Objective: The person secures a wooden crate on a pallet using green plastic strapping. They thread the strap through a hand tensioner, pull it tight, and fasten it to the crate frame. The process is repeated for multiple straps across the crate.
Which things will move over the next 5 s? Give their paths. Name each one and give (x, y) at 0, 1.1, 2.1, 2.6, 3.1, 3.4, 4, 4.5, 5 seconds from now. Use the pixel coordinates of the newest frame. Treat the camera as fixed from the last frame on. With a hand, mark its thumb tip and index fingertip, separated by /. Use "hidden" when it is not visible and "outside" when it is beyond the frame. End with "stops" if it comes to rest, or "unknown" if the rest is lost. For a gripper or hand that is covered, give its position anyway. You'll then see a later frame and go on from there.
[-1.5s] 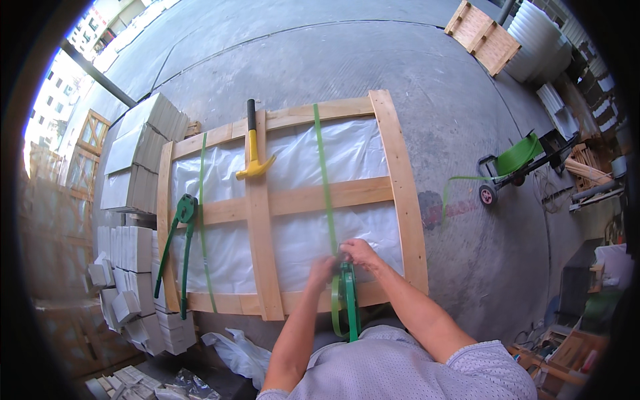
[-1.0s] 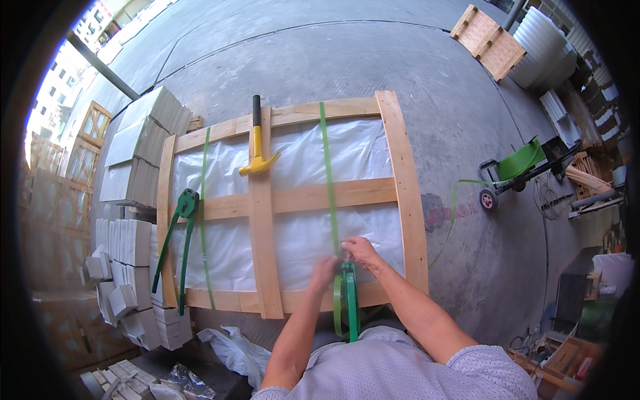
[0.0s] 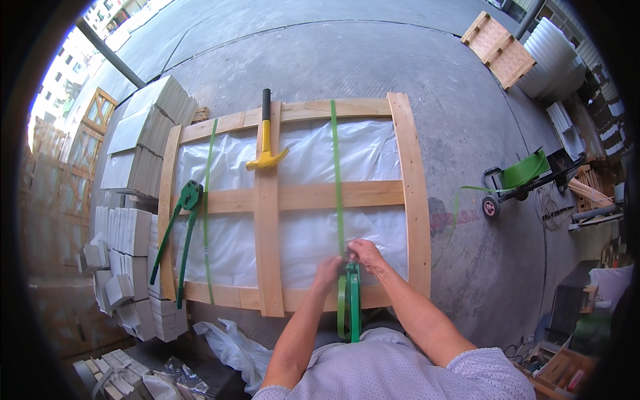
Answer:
green long-handled strap crimper: (184, 215) (184, 215) (184, 215) (184, 215) (184, 215) (184, 214) (130, 206) (225, 279) (329, 277)
green plastic strap: (341, 254) (342, 249) (340, 270) (341, 218) stops
left hand: (340, 258)/(345, 259) (343, 259)/(347, 260) (325, 258)/(327, 258) (227, 279)/(231, 278) (181, 259)/(196, 252) (181, 255)/(189, 248) (130, 185)/(136, 202) (229, 216)/(208, 235) (170, 202)/(182, 231)
right hand: (349, 243)/(346, 246) (340, 250)/(347, 249) (347, 293)/(360, 283) (350, 298)/(365, 290) (357, 297)/(369, 292) (369, 294)/(373, 297) (392, 286)/(392, 291) (350, 237)/(367, 207) (468, 226)/(456, 241)

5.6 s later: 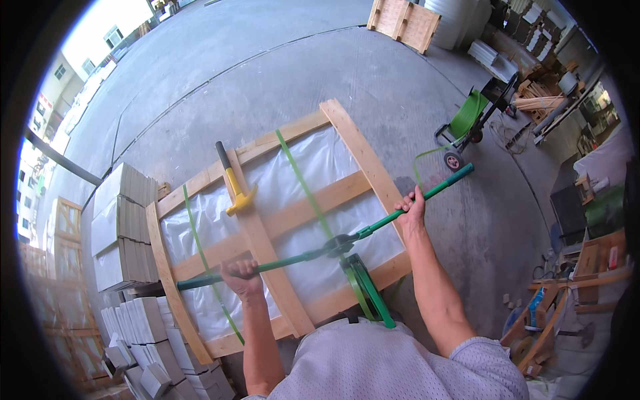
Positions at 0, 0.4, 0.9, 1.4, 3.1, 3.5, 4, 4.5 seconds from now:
green long-handled strap crimper: (338, 246) (335, 243) (337, 244) (349, 246) (455, 206) (499, 208) (498, 325) (495, 321)
left hand: (220, 262)/(234, 272) (225, 265)/(240, 277) (215, 282)/(227, 286) (175, 305)/(187, 306) (161, 331)/(173, 329) (175, 357)/(194, 355) (222, 395)/(247, 386) (256, 340)/(279, 336)
right hand: (419, 185)/(414, 197) (416, 186)/(410, 198) (428, 181)/(423, 188) (460, 167)/(452, 171) (477, 180)/(468, 188) (493, 221)/(480, 226) (424, 323)/(413, 315) (366, 336)/(351, 324)

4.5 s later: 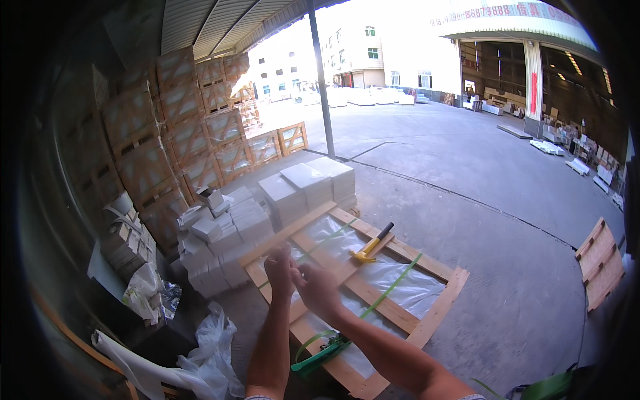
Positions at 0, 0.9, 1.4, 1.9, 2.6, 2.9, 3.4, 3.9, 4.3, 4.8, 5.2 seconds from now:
green long-handled strap crimper: (300, 280) (354, 327) (350, 330) (370, 322) (414, 311) stops
green plastic strap: (370, 309) (370, 309) (370, 309) (370, 309) (370, 309) (370, 309) (370, 309) (370, 309) (370, 309) (370, 309) (314, 398)
left hand: (284, 245)/(286, 258) (267, 231)/(270, 240) (257, 237)/(260, 247) (295, 229)/(297, 245) (416, 394)/(412, 392) (382, 377)/(376, 381) (343, 391)/(339, 399) (329, 381)/(325, 389) (292, 366)/(287, 374) (299, 363)/(297, 368) (303, 369)/(301, 376)
right hand: (294, 269)/(299, 272) (463, 373)/(455, 379) outside outside (427, 378)/(431, 380) (431, 373)/(437, 376) (430, 361)/(433, 368) (434, 363)/(440, 366) (368, 379)/(371, 382) (299, 380)/(308, 379) (316, 394)/(322, 394)

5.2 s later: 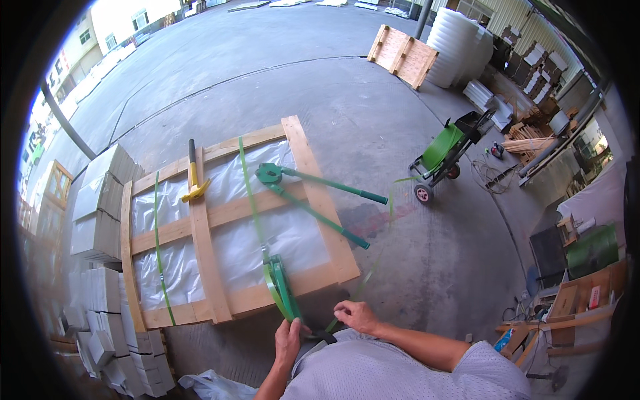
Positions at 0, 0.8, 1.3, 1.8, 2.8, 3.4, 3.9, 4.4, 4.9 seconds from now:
green strap tensioner: (280, 283) (280, 279) (281, 278) (282, 277) (281, 277) (323, 266) (306, 284) (310, 284) (311, 287)
green plastic strap: (338, 320) (286, 193) (286, 193) (286, 193) (286, 193) (286, 193) (286, 193) (286, 193) (359, 244)
left hand: (299, 319)/(306, 324) (280, 314)/(293, 314) (283, 311)/(296, 313) (287, 314)/(300, 317) (291, 310)/(301, 315) (329, 284)/(340, 286) (308, 314)/(302, 313) (310, 318)/(302, 321) (312, 319)/(303, 323)
right hand: (335, 316)/(335, 311) (278, 302)/(291, 310) (286, 304)/(297, 308) (288, 305)/(301, 306) (289, 304)/(298, 303) (335, 286)/(337, 292) (346, 295)/(352, 297) (349, 287)/(355, 286) (333, 259)/(341, 263)

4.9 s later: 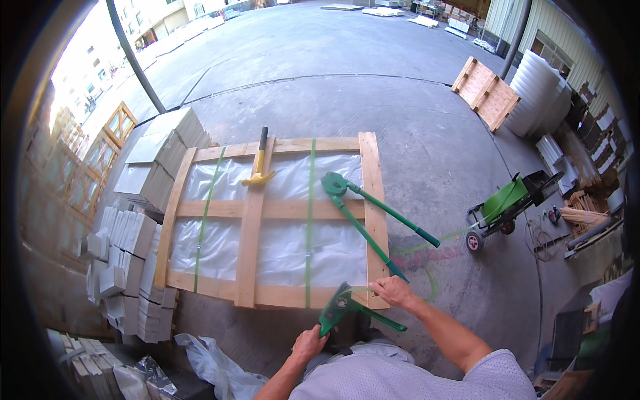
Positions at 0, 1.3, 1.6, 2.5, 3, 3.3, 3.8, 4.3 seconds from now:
green long-handled strap crimper: (350, 200) (350, 200) (350, 200) (351, 202) (353, 205) (352, 211) (348, 214) (345, 200)
green strap tensioner: (340, 306) (337, 281) (340, 277) stops
green plastic strap: (400, 283) (404, 285) (391, 294) (404, 328) (398, 317) (414, 279) (392, 260) (440, 266)
left hand: (329, 334)/(319, 334) (338, 310)/(331, 312) (346, 304)/(339, 300) (349, 310)/(354, 319) (352, 295)/(359, 302) (369, 265)/(373, 270) (350, 252)/(348, 263) (338, 264)/(348, 265)
right hand: (370, 286)/(376, 292) (388, 291)/(386, 299) (376, 306)/(380, 306) (395, 274)/(397, 276) (386, 277)/(392, 281) (373, 304)/(384, 304) (401, 266)/(404, 259) (363, 192)/(373, 190)

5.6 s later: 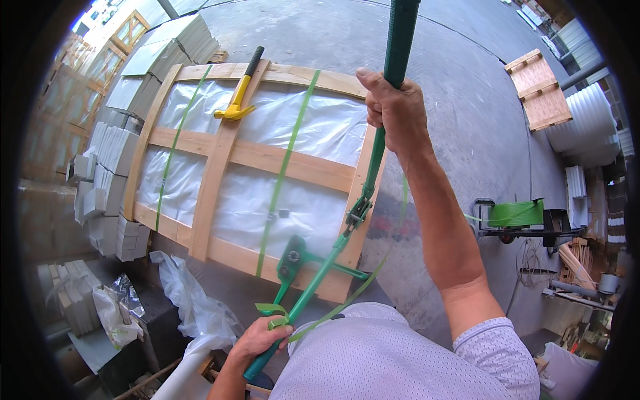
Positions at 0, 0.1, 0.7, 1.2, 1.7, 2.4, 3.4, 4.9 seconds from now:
green long-handled strap crimper: (358, 212) (357, 212) (366, 209) (377, 215) (381, 228) (291, 173) (311, 185) (319, 180)
green plastic strap: (335, 311) (335, 311) (340, 312) (351, 312) (351, 319) (390, 294) (348, 238) (355, 312)
left hand: (292, 329)/(289, 337) (290, 327)/(291, 334) (287, 311)/(291, 318) (300, 324)/(303, 330) (314, 333)/(313, 339) (331, 255)/(333, 260) (348, 244)/(343, 250) (330, 284)/(337, 286)
right hand: (363, 73)/(374, 96) (367, 70)/(377, 90) (417, 65)/(430, 88) (438, 84)/(447, 108) (429, 130)/(444, 159) (341, 198)/(344, 187) (394, 261)/(394, 268) (344, 264)/(344, 261)

